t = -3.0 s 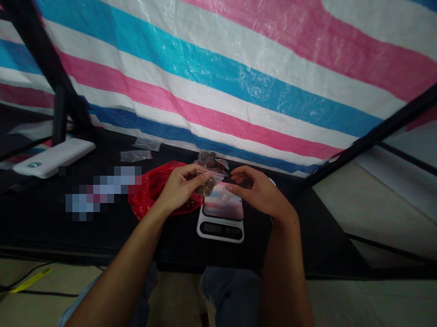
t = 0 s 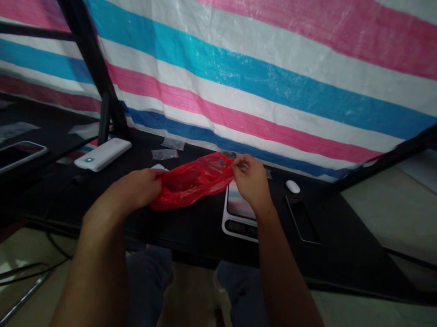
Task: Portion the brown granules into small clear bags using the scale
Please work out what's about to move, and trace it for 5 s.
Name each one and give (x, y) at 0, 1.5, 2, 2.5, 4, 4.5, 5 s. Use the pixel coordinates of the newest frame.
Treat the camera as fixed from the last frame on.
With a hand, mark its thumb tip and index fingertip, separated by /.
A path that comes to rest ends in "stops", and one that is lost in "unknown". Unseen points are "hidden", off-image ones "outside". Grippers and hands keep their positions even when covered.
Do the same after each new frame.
red plastic bag of brown granules: (193, 183) (187, 203) (187, 201) (188, 197) stops
small clear zip bag: hidden (240, 164) (242, 162) (244, 159) (200, 189) (194, 183) (189, 189)
left hand: (161, 183)/(170, 179) (186, 214)/(191, 189) unknown

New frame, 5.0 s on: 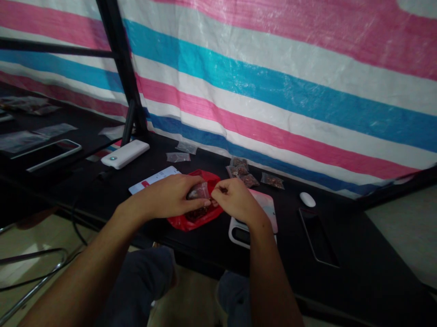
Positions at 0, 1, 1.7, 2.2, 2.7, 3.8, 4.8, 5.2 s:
red plastic bag of brown granules: (195, 205) (199, 196) (198, 196) (198, 197) (199, 197) (198, 196) (195, 208) (201, 205)
small clear zip bag: (199, 192) (198, 195) (196, 195) (197, 195) (198, 192) (217, 171) stops
left hand: (210, 202)/(204, 195) (193, 204)/(192, 194) (187, 200)/(194, 188) (189, 191)/(195, 190) (189, 194)/(193, 187) (213, 175)/(222, 173) (181, 226)/(198, 185) (197, 217)/(206, 186)
right hand: (214, 192)/(216, 202) (235, 183)/(224, 186) (233, 184)/(221, 182) (224, 184)/(224, 171) (227, 181)/(224, 186) (233, 184)/(226, 185) (209, 219)/(203, 192) (225, 184)/(215, 179)

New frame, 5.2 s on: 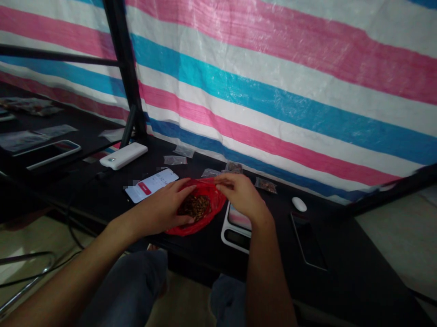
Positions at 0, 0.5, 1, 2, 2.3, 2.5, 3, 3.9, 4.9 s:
small clear zip bag: hidden hidden hidden (200, 183) (199, 190) (200, 191) (201, 195) (203, 198) (194, 192)
left hand: (191, 218)/(201, 188) (214, 216)/(213, 191) (208, 189)/(213, 181) (207, 179)/(201, 195) (207, 181)/(205, 197) (208, 185)/(202, 199) (208, 193)/(203, 207) (201, 188)/(188, 202) (192, 197)/(191, 186)
right hand: (219, 186)/(209, 182) (231, 181)/(234, 182) (230, 187)/(233, 186) (201, 183)/(208, 177) (196, 192)/(205, 186) (198, 190)/(207, 187) (205, 194)/(209, 190) (215, 193)/(215, 202) (220, 177)/(220, 186)

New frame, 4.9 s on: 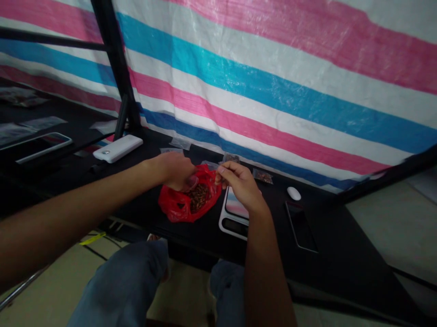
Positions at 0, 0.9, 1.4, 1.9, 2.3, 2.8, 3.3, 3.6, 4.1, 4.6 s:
small clear zip bag: (262, 175) (262, 175) (262, 175) (262, 175) (261, 175) (263, 179) (262, 160) (231, 163) (203, 178) (202, 177)
small clear zip bag: (191, 183) (191, 184) (191, 185) (210, 159) (217, 169) (244, 164) (247, 173) stops
right hand: (216, 167)/(217, 176) (221, 167)/(221, 175) (221, 168)/(222, 174) (271, 167)/(266, 167) (266, 181)/(264, 170) (264, 183)/(266, 181) (267, 169)/(270, 162) (240, 172)/(238, 163) (203, 172)/(204, 177) (203, 177)/(203, 179)

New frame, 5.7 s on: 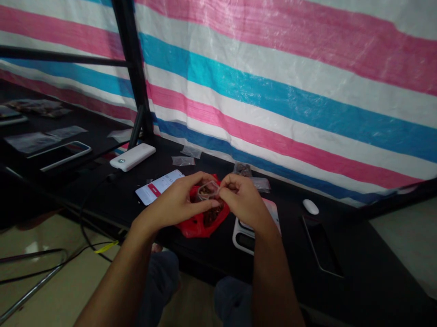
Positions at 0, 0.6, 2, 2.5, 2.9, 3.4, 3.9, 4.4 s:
small clear zip bag: (209, 190) (203, 190) (204, 191) (203, 190) (214, 188) (269, 167) (275, 186) (271, 186)
left hand: (219, 204)/(219, 186) (200, 200)/(202, 185) (198, 192)/(208, 186) (198, 191)/(206, 185) (215, 201)/(214, 186) (222, 177)/(223, 171) (251, 181)/(259, 184) (238, 174)/(237, 177)
right hand: (219, 192)/(219, 194) (228, 183)/(228, 188) (227, 188)/(223, 191) (217, 202)/(206, 197) (219, 196)/(215, 201) (280, 179)/(277, 182) (291, 192)/(290, 196) (280, 183)/(278, 188)

